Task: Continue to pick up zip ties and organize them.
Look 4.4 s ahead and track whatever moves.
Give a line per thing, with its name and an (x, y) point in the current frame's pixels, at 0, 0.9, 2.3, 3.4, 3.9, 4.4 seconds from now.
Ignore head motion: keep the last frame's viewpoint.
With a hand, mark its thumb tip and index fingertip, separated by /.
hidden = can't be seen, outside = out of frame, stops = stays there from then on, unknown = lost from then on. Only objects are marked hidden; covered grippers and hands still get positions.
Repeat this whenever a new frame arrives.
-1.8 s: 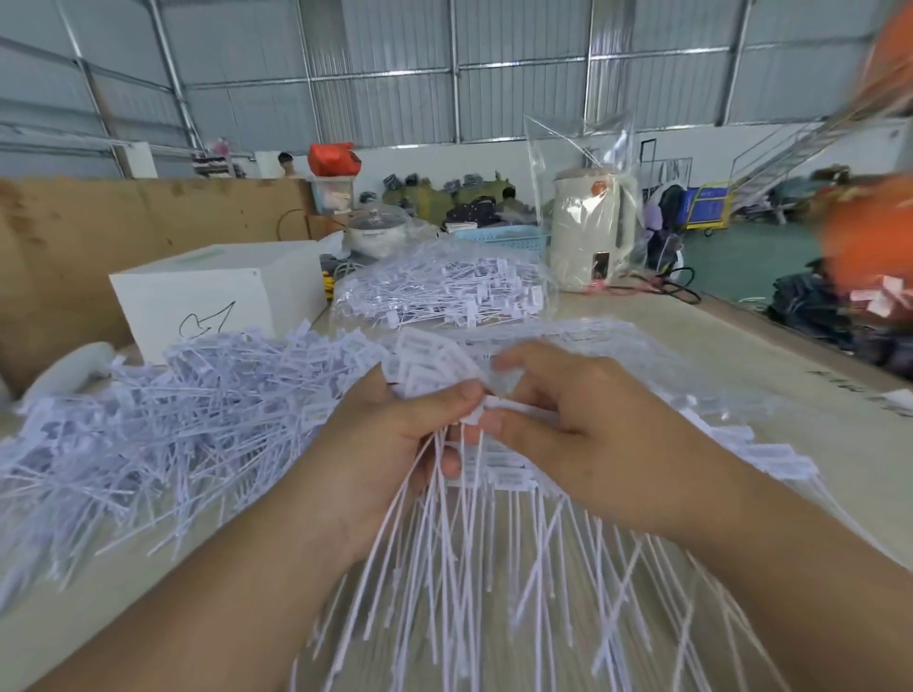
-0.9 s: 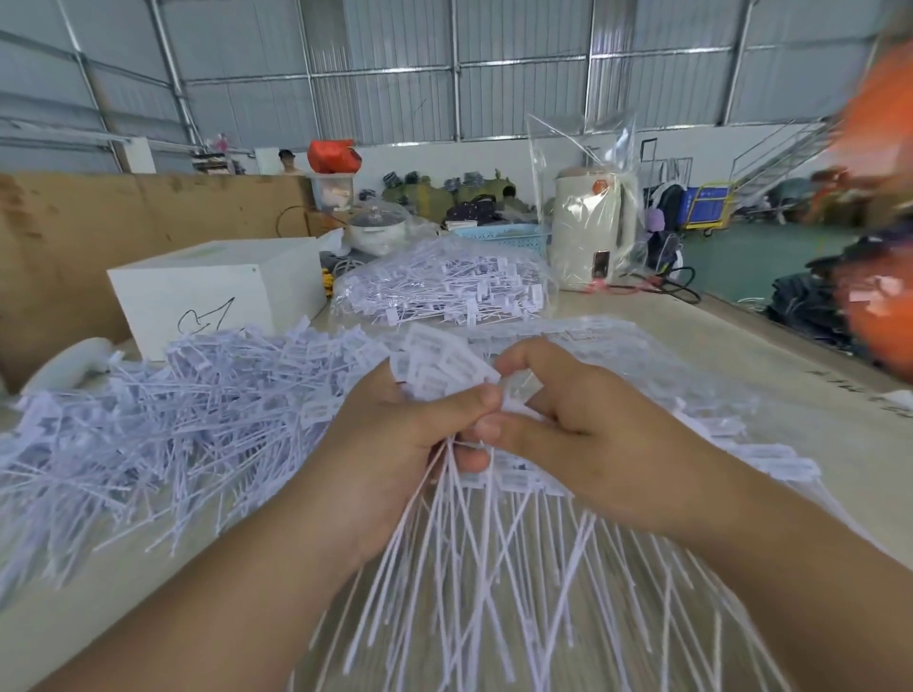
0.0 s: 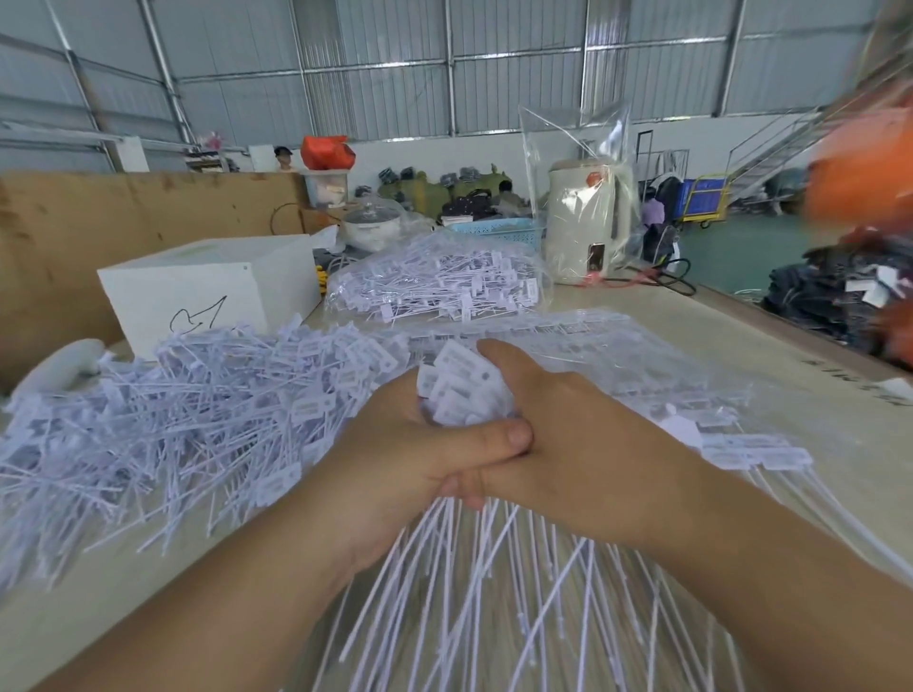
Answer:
bunch of white zip ties: (459, 428) (425, 419) (493, 367) (410, 401) hidden hidden
bunch of white zip ties: hidden hidden hidden (483, 479) (483, 443) (515, 400)
left hand: (528, 443)/(521, 413) (448, 345)/(456, 341) (525, 469)/(527, 438) (405, 398)/(401, 340) (395, 408)/(397, 339) (480, 394)/(485, 379)
right hand: (443, 478)/(458, 344) (446, 373)/(513, 425) (506, 316)/(506, 298) (529, 460)/(494, 440) (576, 401)/(524, 387) (606, 366)/(522, 339)

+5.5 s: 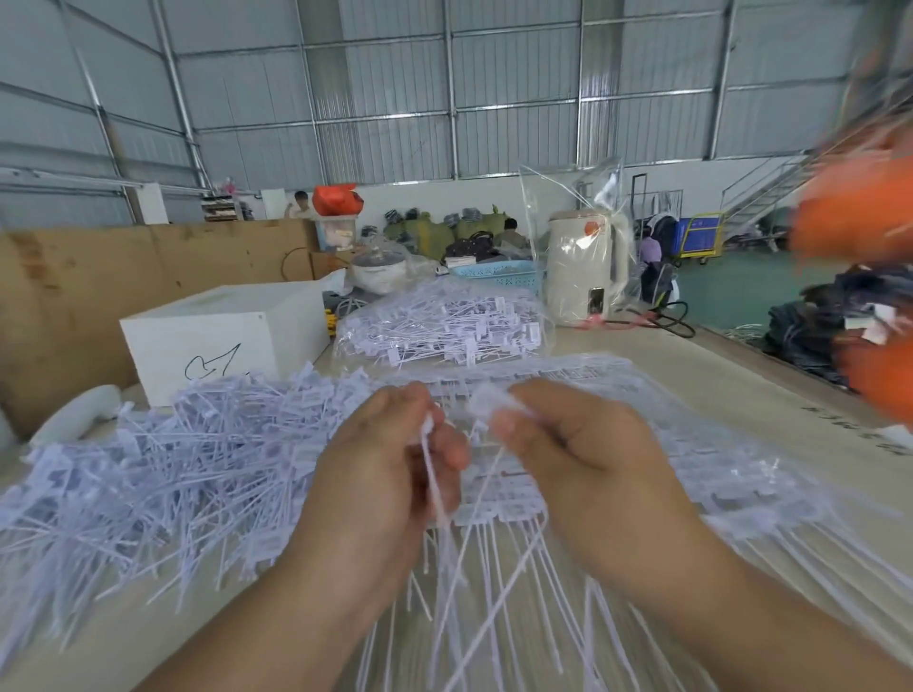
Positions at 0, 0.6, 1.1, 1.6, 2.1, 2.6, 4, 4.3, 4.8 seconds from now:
bunch of white zip ties: (456, 464) (482, 488) (447, 458) (465, 499) (443, 463) (464, 501) (464, 467) (453, 465) (463, 481)
left hand: (428, 381)/(436, 426) (500, 431)/(512, 459) (433, 391)/(467, 394) (507, 451)/(512, 468) (444, 405)/(467, 401) (504, 449)/(506, 464) (477, 419)/(484, 407) (462, 417)/(468, 409) (496, 432)/(509, 452)
right hand: (492, 409)/(504, 454) (482, 469)/(470, 418) (542, 358)/(549, 421) (460, 489)/(446, 447) (562, 355)/(580, 407) (468, 481)/(456, 479) (481, 448)/(505, 496) (517, 392)/(516, 416) (467, 488)/(458, 376)

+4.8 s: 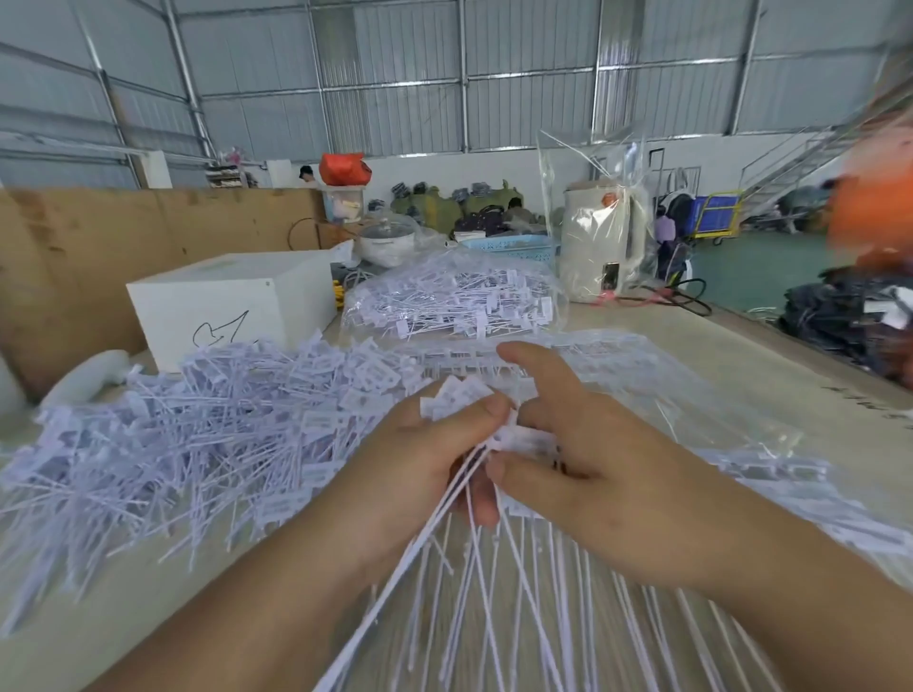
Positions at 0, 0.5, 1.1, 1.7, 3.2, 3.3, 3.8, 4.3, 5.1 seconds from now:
bunch of white zip ties: (478, 449) (492, 468) (440, 423) (440, 419) (463, 453) (473, 450) (460, 446) (474, 450) (463, 436)
left hand: (514, 400)/(526, 421) (543, 438)/(549, 430) (469, 400)/(457, 387) (463, 340)/(464, 381) (532, 399)/(528, 392) (556, 443)/(556, 418) (521, 412)/(500, 421) (534, 421)/(526, 423) (502, 392)/(509, 370)
right hand: (481, 456)/(474, 341) (486, 501)/(482, 319) (498, 425)/(555, 456) (487, 380)/(570, 430) (470, 448)/(464, 346) (475, 460)/(480, 328) (501, 421)/(579, 457) (467, 466)/(490, 311) (474, 416)/(508, 414)

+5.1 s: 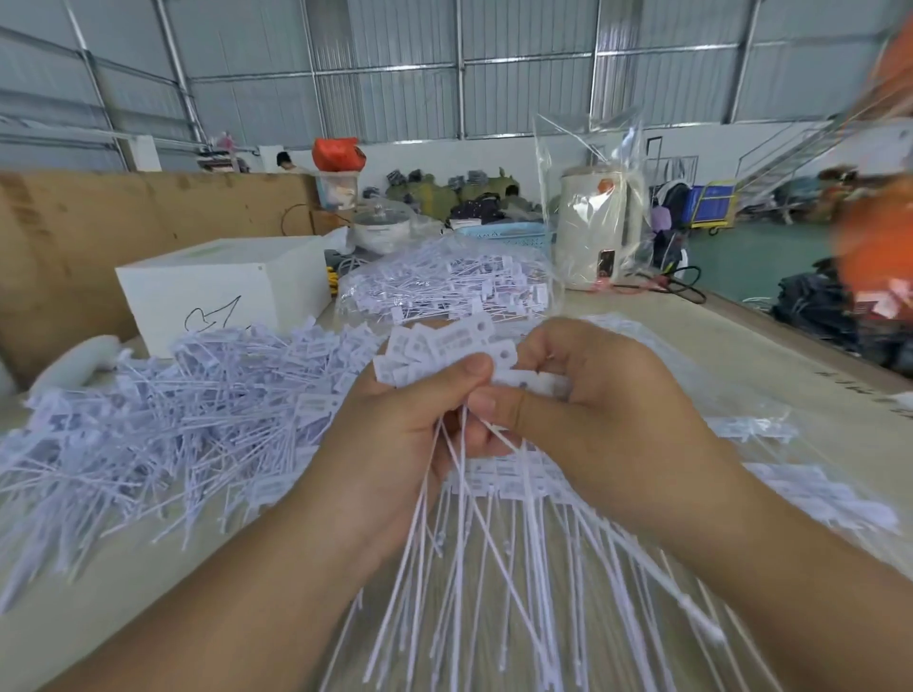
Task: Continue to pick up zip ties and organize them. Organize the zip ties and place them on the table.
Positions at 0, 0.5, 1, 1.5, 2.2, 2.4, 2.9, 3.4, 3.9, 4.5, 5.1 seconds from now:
bunch of white zip ties: (456, 414) (449, 398) (456, 411) (468, 419) (488, 437) (497, 438) (472, 409) (407, 422) (429, 441) (403, 392) (393, 395)
strip of white zip ties: hidden hidden hidden hidden hidden hidden hidden (525, 489) (494, 490) (488, 510) (494, 510)
left hand: (496, 369)/(503, 350) (482, 355)/(486, 361) (499, 369)/(510, 394) (494, 390)/(507, 384) (503, 362)/(520, 376) (536, 393)/(489, 323) (490, 434)/(499, 346) (406, 408)/(384, 314) (467, 432)/(440, 332) (384, 394)/(369, 325) (386, 398)/(356, 333)
right hand: (467, 394)/(502, 392) (489, 368)/(527, 367) (568, 315)/(590, 316) (496, 380)/(490, 347) (464, 416)/(450, 362) (478, 429)/(466, 384) (485, 366)/(483, 347) (463, 535)/(450, 486) (462, 509)/(458, 445) (496, 516)/(487, 492) (519, 497)/(500, 479)

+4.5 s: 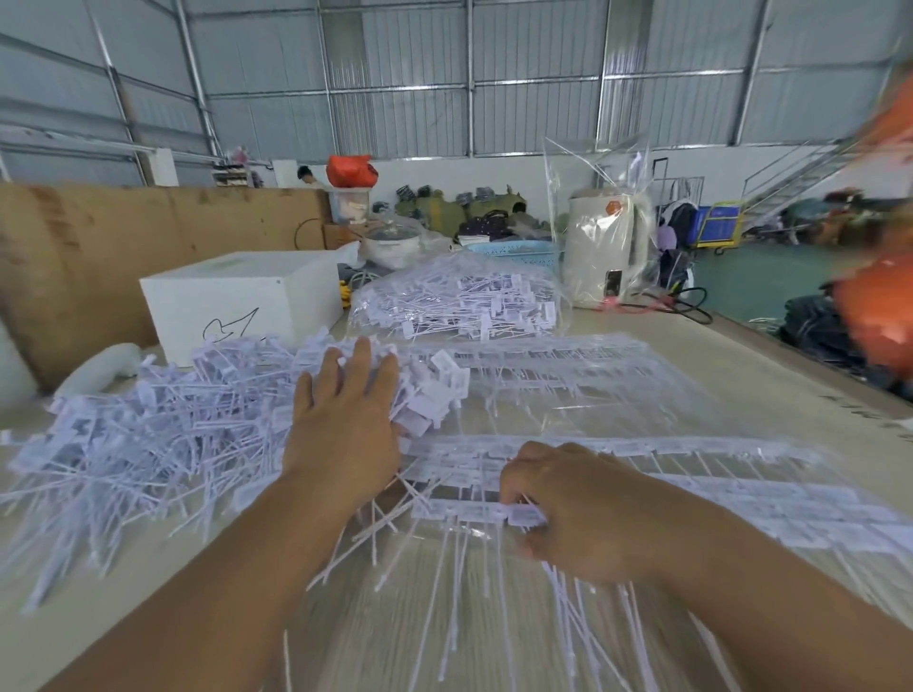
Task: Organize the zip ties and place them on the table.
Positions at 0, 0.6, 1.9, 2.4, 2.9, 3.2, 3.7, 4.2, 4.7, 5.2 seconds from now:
strip of white zip ties: (499, 525) (506, 525) (516, 537) (513, 509) (506, 479) (544, 462) (521, 466) (468, 426) (526, 446) (537, 474)
left hand: (399, 408)/(385, 341) (400, 412)/(372, 348) (393, 405)/(394, 363) (464, 398)/(468, 406) (495, 428)/(513, 474) (511, 484)/(512, 476) (529, 424)/(538, 425) (364, 316)/(371, 314) (483, 426)/(499, 409) (543, 489)/(536, 450)
right hand: (507, 531)/(498, 507) (530, 512)/(511, 495) (554, 516)/(533, 517) (536, 487)/(504, 470) (554, 463)/(538, 453) (557, 417)/(572, 426) (523, 467)/(524, 469) (510, 437)/(585, 490) (495, 439)/(562, 445) (511, 415)/(569, 450)

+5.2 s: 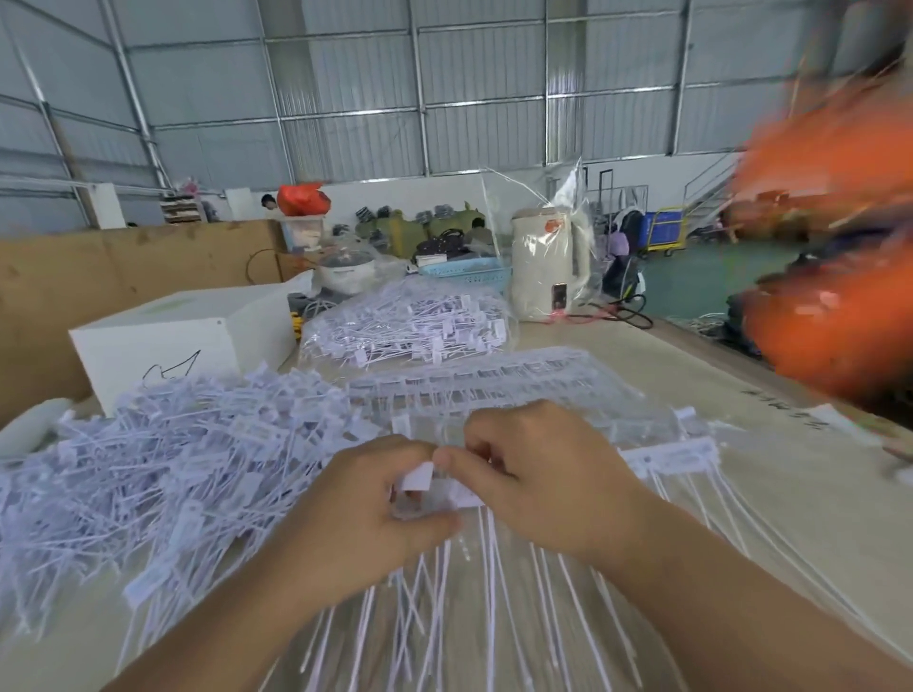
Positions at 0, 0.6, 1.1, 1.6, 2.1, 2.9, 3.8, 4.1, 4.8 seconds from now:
strip of white zip ties: (464, 499) (432, 445) (414, 451) (407, 475) (418, 475) (416, 459) (403, 509) (395, 512) (395, 514)
left hand: (469, 514)/(464, 475) (348, 424)/(352, 401) (413, 445)/(410, 426) (307, 371)/(339, 369) (415, 397)/(437, 409) (381, 379)/(407, 425) (406, 459)/(426, 436) (409, 452)/(412, 470) (391, 449)/(439, 465)
right hand: (434, 446)/(491, 474) (432, 476)/(466, 438) (392, 465)/(385, 378) (475, 407)/(476, 442) (401, 464)/(400, 453) (423, 427)/(412, 447) (402, 478)/(393, 457) (403, 476)/(400, 485) (384, 497)/(386, 438)

